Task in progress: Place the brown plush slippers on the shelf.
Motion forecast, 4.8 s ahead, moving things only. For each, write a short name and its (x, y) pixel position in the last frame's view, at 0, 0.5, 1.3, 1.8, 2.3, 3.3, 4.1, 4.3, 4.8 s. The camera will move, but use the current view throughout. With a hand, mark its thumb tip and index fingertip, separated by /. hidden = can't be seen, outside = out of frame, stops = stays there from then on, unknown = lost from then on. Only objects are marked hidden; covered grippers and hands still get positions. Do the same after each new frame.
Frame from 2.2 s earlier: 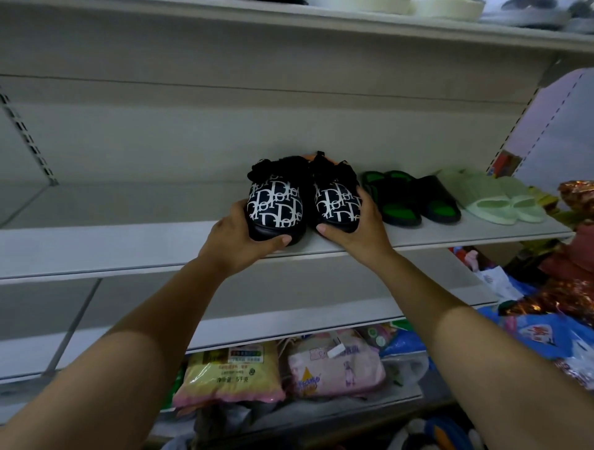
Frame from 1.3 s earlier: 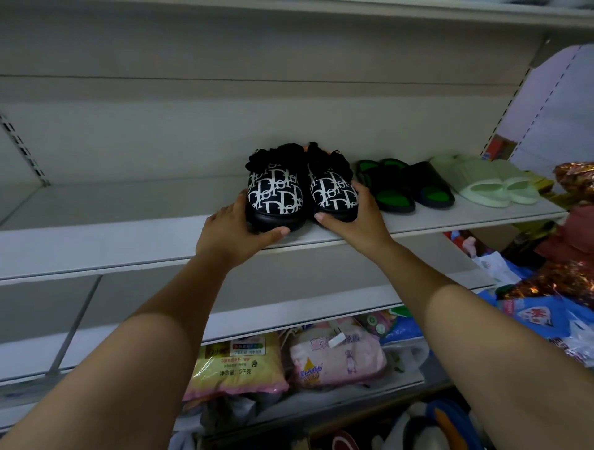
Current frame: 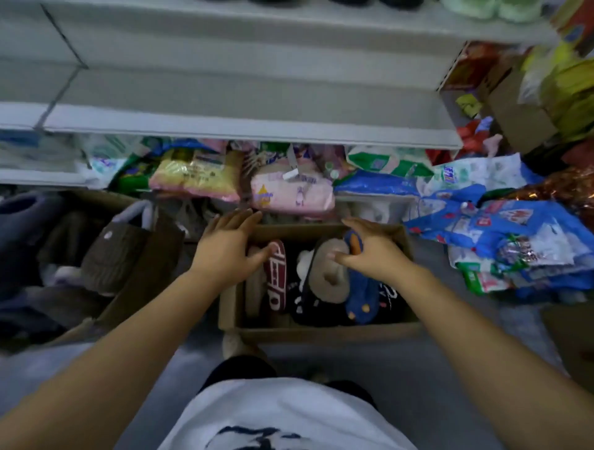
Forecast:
brown slipper with fur collar: (325, 281) (325, 281) (302, 267) (296, 272) (277, 286) (264, 285) (313, 286) (312, 282) (290, 265)
black plush slipper with white beads: (390, 299) (390, 299) (390, 299) (390, 299) (390, 299) (390, 299) (376, 280) (375, 281) (328, 267)
blue plush slipper with red tag: (362, 283) (362, 283) (362, 283) (362, 283) (362, 283) (309, 266) (274, 263) stops
white plush slipper: (304, 264) (304, 264) (304, 264) (337, 238) (344, 239) stops
left hand: (274, 247)/(259, 213) (265, 308)/(250, 284) (269, 291)/(254, 278) (298, 281)/(275, 282) (286, 289)/(270, 299) (268, 294)/(253, 301) (321, 283)/(294, 301) (321, 281)/(295, 299) (298, 275)/(285, 281)
right hand: (329, 255)/(342, 219) (317, 295)/(328, 290) (297, 272)/(302, 274) (333, 245)/(340, 245) (357, 256)/(364, 254) (320, 251)/(322, 247) (370, 287)/(380, 268) (371, 286)/(377, 272) (338, 270)/(337, 258)

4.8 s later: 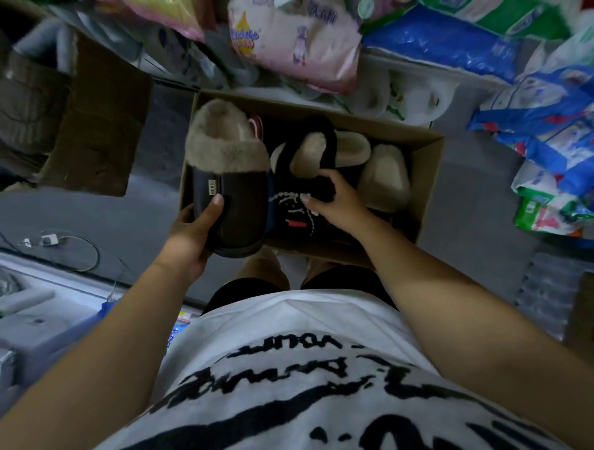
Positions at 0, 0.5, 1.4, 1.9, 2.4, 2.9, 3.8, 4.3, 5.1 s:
brown slipper with fur collar: (228, 178) (277, 212) (268, 218) (254, 207) (182, 219) (156, 234) outside hidden hidden
brown slipper with fur collar: (385, 186) (389, 186) (387, 196) (373, 213) (249, 256) (216, 272) (53, 68) hidden hidden
black plush slipper with white beads: (302, 181) (329, 193) stops
left hand: (223, 202)/(221, 197) (275, 229)/(252, 228) (264, 232)/(246, 231) (249, 227)/(236, 218) (163, 235)/(175, 221) (136, 239)/(159, 234) outside unknown
right hand: (302, 195)/(313, 174) (363, 223)/(384, 194) (365, 224)/(378, 193) (358, 224)/(375, 198) (239, 241)/(267, 210) (195, 264)/(268, 248) (19, 86)/(73, 36) unknown

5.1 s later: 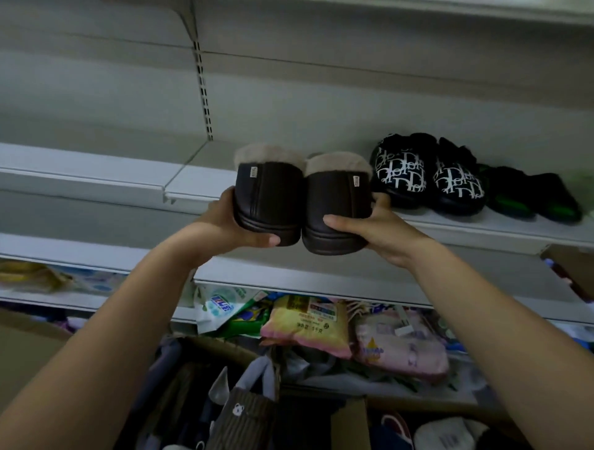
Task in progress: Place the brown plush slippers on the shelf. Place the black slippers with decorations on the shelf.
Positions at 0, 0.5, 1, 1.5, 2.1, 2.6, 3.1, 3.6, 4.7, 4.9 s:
brown slipper with fur collar: (269, 195) (272, 168) (272, 162) (272, 161) (272, 166) (272, 166) hidden hidden hidden hidden
brown slipper with fur collar: (336, 202) (329, 173) (329, 169) (327, 168) (327, 172) (327, 172) hidden hidden hidden hidden
left hand: (279, 245)/(256, 195) (279, 200)/(265, 168) (270, 193)/(257, 162) (270, 194)/(260, 160) (285, 239)/(267, 200) (398, 388)/(370, 339) outside outside outside outside
right hand: (326, 221)/(357, 195) (308, 200)/(327, 174) (313, 191)/(346, 162) (311, 191)/(345, 171) (344, 253)/(363, 200) (450, 401)/(449, 343) outside outside outside outside

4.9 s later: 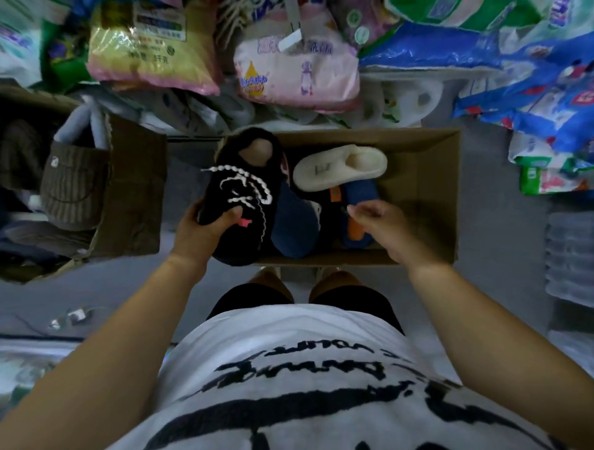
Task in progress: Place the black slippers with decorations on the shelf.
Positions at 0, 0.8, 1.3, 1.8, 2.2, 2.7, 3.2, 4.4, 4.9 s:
black plush slipper with white beads: (243, 197) (223, 215) (225, 216) (229, 216) (225, 229) (179, 301) (136, 294) outside hidden
black plush slipper with white doll: (325, 221) (325, 221) (321, 214) (337, 230) (314, 229) (274, 283) (246, 280) outside outside
left hand: (243, 208)/(220, 199) (238, 234)/(195, 238) (246, 242)/(204, 241) (247, 236)/(209, 236) (227, 241)/(209, 244) (171, 311)/(173, 290) (119, 308)/(138, 284) outside unknown
right hand: (346, 208)/(352, 209) (300, 216)/(308, 191) (296, 224)/(300, 199) (317, 227)/(318, 214) (296, 229)/(296, 212) (228, 286)/(251, 261) (177, 297)/(229, 256) outside unknown

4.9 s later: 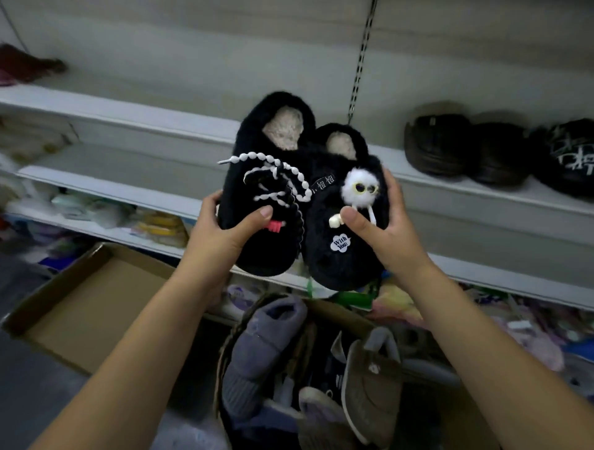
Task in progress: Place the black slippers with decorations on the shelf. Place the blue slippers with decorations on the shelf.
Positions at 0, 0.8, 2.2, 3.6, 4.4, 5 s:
black plush slipper with white beads: (266, 186) (253, 105) (256, 104) hidden hidden hidden
black plush slipper with white doll: (343, 209) (292, 124) (295, 108) hidden hidden hidden
left hand: (270, 212)/(243, 193) (255, 133)/(255, 102) (255, 130)/(250, 111) outside/(535, 422) outside outside
right hand: (344, 209)/(370, 165) (282, 106)/(314, 100) (279, 114)/(318, 110) outside outside outside

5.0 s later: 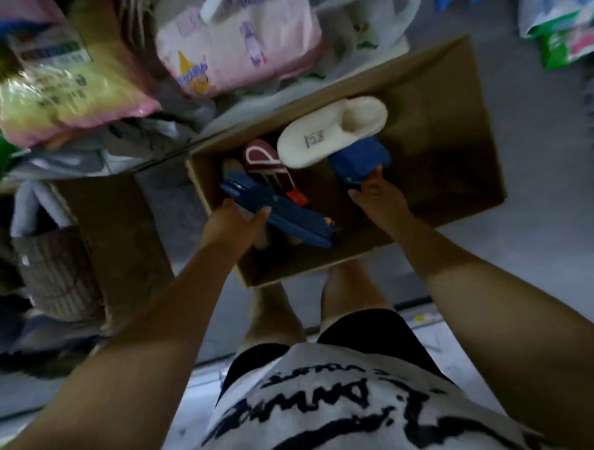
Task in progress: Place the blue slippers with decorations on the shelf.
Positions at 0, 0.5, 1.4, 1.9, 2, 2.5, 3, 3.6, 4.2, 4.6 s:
blue plush slipper with red tag: (278, 210) (276, 209) (283, 210) (268, 206) (255, 207) (115, 276) (125, 354) (173, 345) (140, 380) (33, 431)
blue plush slipper with orange claws: (360, 162) (360, 166) (411, 145) (440, 158) (441, 164) (292, 257) (206, 373) (259, 348) (192, 374) outside
left hand: (267, 206)/(242, 211) (289, 203)/(282, 215) (285, 203)/(278, 215) (266, 216)/(258, 208) (251, 218)/(245, 207) (57, 323)/(77, 283) (43, 397)/(88, 360) (128, 397)/(146, 360) (86, 431)/(116, 397) outside
right hand: (344, 180)/(360, 189) (358, 147)/(360, 164) (420, 133)/(418, 138) (464, 135)/(445, 137) (473, 136)/(454, 139) (310, 230)/(309, 240) (113, 414)/(159, 341) (190, 383)/(260, 319) (119, 433)/(171, 375) outside/(26, 432)

